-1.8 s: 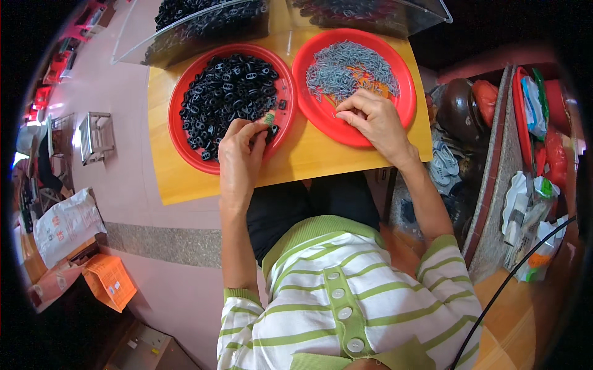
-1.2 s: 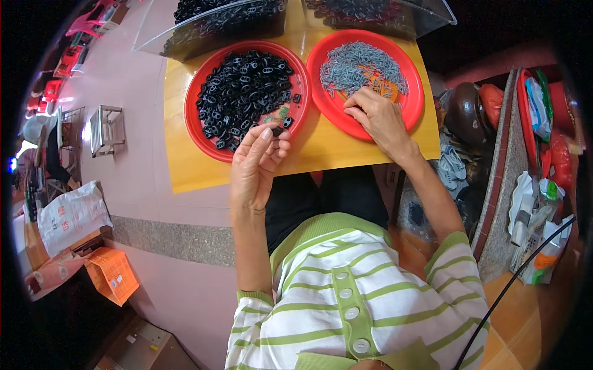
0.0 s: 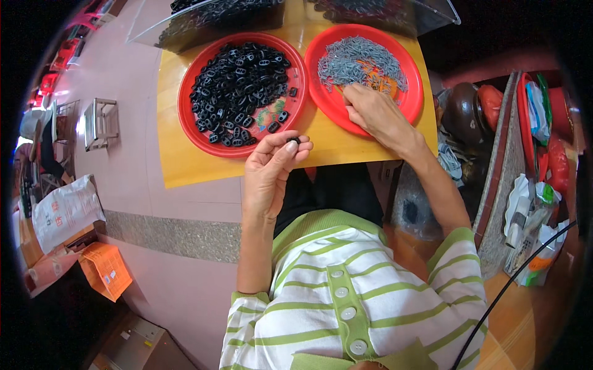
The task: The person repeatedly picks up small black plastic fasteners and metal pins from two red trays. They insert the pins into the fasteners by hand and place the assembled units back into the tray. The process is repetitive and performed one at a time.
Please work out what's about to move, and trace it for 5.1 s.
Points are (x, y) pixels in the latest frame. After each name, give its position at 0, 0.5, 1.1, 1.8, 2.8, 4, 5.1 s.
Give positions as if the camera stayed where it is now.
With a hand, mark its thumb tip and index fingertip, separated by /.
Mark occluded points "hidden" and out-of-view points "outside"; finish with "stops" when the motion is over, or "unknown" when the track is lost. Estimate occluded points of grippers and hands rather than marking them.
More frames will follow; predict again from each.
small black plastic fastener base: (294, 141) (297, 145) (302, 145) (306, 142) hidden (268, 146) (289, 144)
black oval plastic fastener: (273, 127) (273, 127) (273, 127) (273, 127) (273, 127) (286, 132) (298, 136)
small metal pin: hidden (340, 116) (308, 142) (310, 143) hidden hidden hidden
left hand: (289, 143)/(293, 132) (294, 149)/(302, 137) (297, 147)/(306, 142) (302, 145)/(310, 143) unknown
right hand: (351, 107)/(354, 101) (350, 118)/(344, 113) (318, 139)/(311, 135) (319, 141)/(315, 137) (281, 123)/(274, 118) (292, 136)/(283, 126) (309, 139)/(300, 127)

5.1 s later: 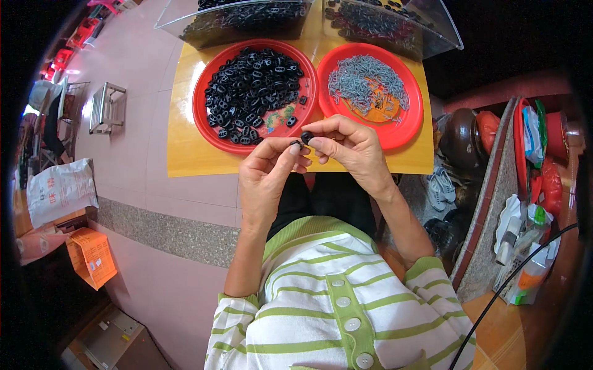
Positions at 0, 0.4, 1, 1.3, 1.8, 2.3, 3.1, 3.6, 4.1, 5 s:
small black plastic fastener base: (296, 144) (301, 140) (300, 133) (299, 134) (299, 134) (301, 130) (308, 136) (309, 133) (306, 132) (311, 139)
left hand: (294, 146)/(299, 143) (297, 143)/(304, 135) (295, 137)/(302, 130) (290, 135)/(298, 129) (291, 136)/(298, 130) (291, 134)/(299, 129) (298, 136)/(305, 134) (302, 138)/(307, 131) (300, 136)/(306, 131) (301, 142)/(302, 124)
right hand: (316, 142)/(309, 130) (318, 140)/(312, 128) (315, 135)/(309, 122) (312, 132)/(307, 123) (312, 132)/(309, 126) (312, 134)/(311, 124) (322, 137)/(318, 123) (322, 131)/(318, 126) (318, 132)/(316, 127) (315, 149)/(316, 134)

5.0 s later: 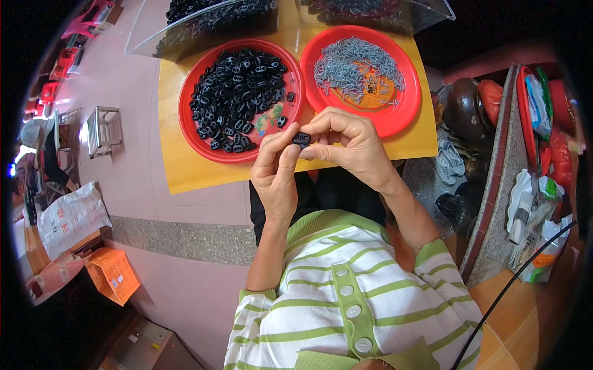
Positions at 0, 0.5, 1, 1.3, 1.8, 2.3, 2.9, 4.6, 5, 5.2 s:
small black plastic fastener base: (290, 96) (290, 96) (290, 96) (291, 95) (283, 100) (297, 148) (313, 143) (329, 135) (324, 133) (321, 133)
small metal pin: hidden hidden hidden hidden hidden hidden (343, 101) (333, 131) (328, 132) (325, 130)
left hand: (292, 146)/(290, 126) (289, 155)/(292, 148) (283, 110)/(282, 95) (290, 103)/(287, 92) (285, 106)/(280, 102) (296, 149)/(297, 142) (312, 145)/(315, 135) (321, 136)/(330, 135) (317, 135)/(324, 134) (313, 134)/(321, 131)
right hand: (306, 152)/(306, 135) (301, 161)/(300, 148) (331, 39)/(330, 25) outside (329, 93)/(331, 89) (338, 94)/(338, 90) (353, 101)/(348, 94) (341, 131)/(337, 123) (335, 130)/(331, 125) (333, 129)/(329, 124)

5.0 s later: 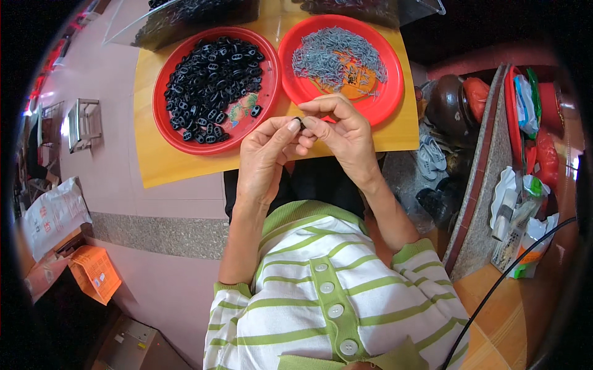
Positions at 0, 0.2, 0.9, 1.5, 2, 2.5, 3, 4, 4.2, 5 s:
small black plastic fastener base: (299, 123) (296, 122) (258, 140) (246, 142) (245, 135) (263, 127) (266, 127) (262, 128) (261, 126) (273, 124)
black oval plastic fastener: (256, 111) (256, 111) (256, 111) (257, 108) (259, 105) (270, 115) (273, 120) (266, 127) (263, 123) (273, 123)
left hand: (291, 124)/(299, 123) (287, 123)/(296, 121) (253, 141)/(260, 136) (241, 145)/(246, 140) (241, 136)/(246, 131) (259, 128)/(264, 124) (264, 129)/(268, 125) (254, 131)/(261, 127) (250, 130)/(259, 129) (265, 129)/(264, 111)
right hand: (311, 119)/(307, 114) (308, 118)/(304, 113) (267, 119)/(267, 116) (255, 107)/(261, 99) (263, 101)/(258, 95) (281, 119)/(270, 104) (283, 122)/(272, 110) (270, 137)/(263, 116) (268, 139)/(264, 116) (275, 135)/(278, 118)

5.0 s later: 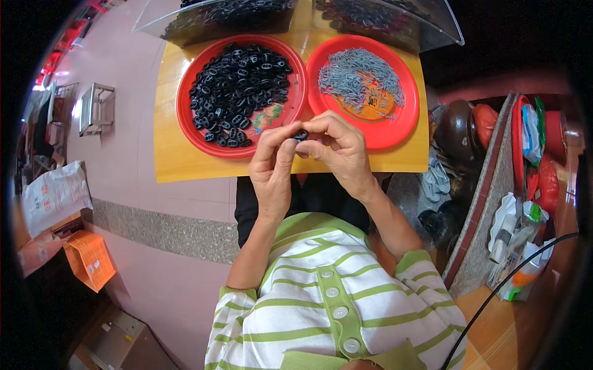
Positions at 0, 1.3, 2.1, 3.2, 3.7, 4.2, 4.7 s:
small black plastic fastener base: hidden hidden (284, 100) (282, 146) (288, 149) stops
small metal pin: hidden hidden hidden (310, 138) (292, 146) stops
left hand: (291, 140)/(292, 123) (276, 107)/(277, 97) (279, 108)/(278, 107) (275, 150)/(279, 138) (284, 153)/(289, 145) stops
right hand: (300, 147)/(304, 131) (423, 5)/outside (343, 119)/(347, 114) (317, 142)/(313, 134) (300, 145)/(294, 139) stops

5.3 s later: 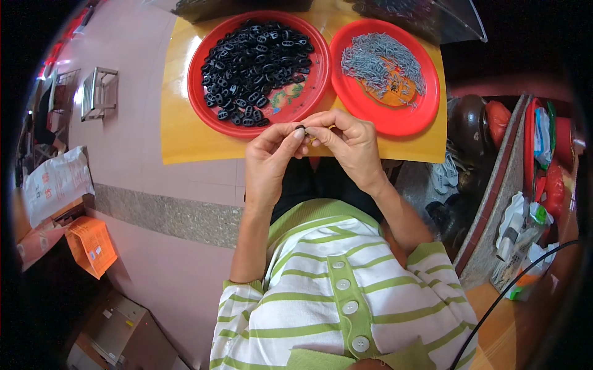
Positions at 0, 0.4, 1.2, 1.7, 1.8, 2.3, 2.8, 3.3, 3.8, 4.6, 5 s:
small black plastic fastener base: (300, 129) (293, 128) (267, 135) (271, 140) (269, 140) (284, 120) (294, 119) (298, 120) (294, 118) (318, 123) (321, 127)
black oval plastic fastener: hidden hidden (259, 102) (263, 103) (266, 102) (298, 110) (303, 113) (301, 116) (296, 116) (318, 121) (322, 125)
left hand: (299, 133)/(303, 127) (289, 132)/(295, 126) (263, 139)/(269, 131) (265, 143)/(272, 137) (263, 142)/(270, 136) (281, 125)/(287, 119) (292, 124)/(297, 117) (294, 124)/(300, 116) (281, 122)/(292, 118) (311, 129)/(312, 111) (314, 132)/(317, 117)
right hand: (313, 127)/(309, 126) (308, 125)/(303, 121) (270, 100)/(271, 94) (267, 103)/(269, 95) (269, 106)/(270, 98) (310, 110)/(302, 101) (315, 114)/(307, 106) (312, 121)/(306, 113) (300, 132)/(301, 108) (322, 134)/(321, 118) (324, 138)/(323, 122)

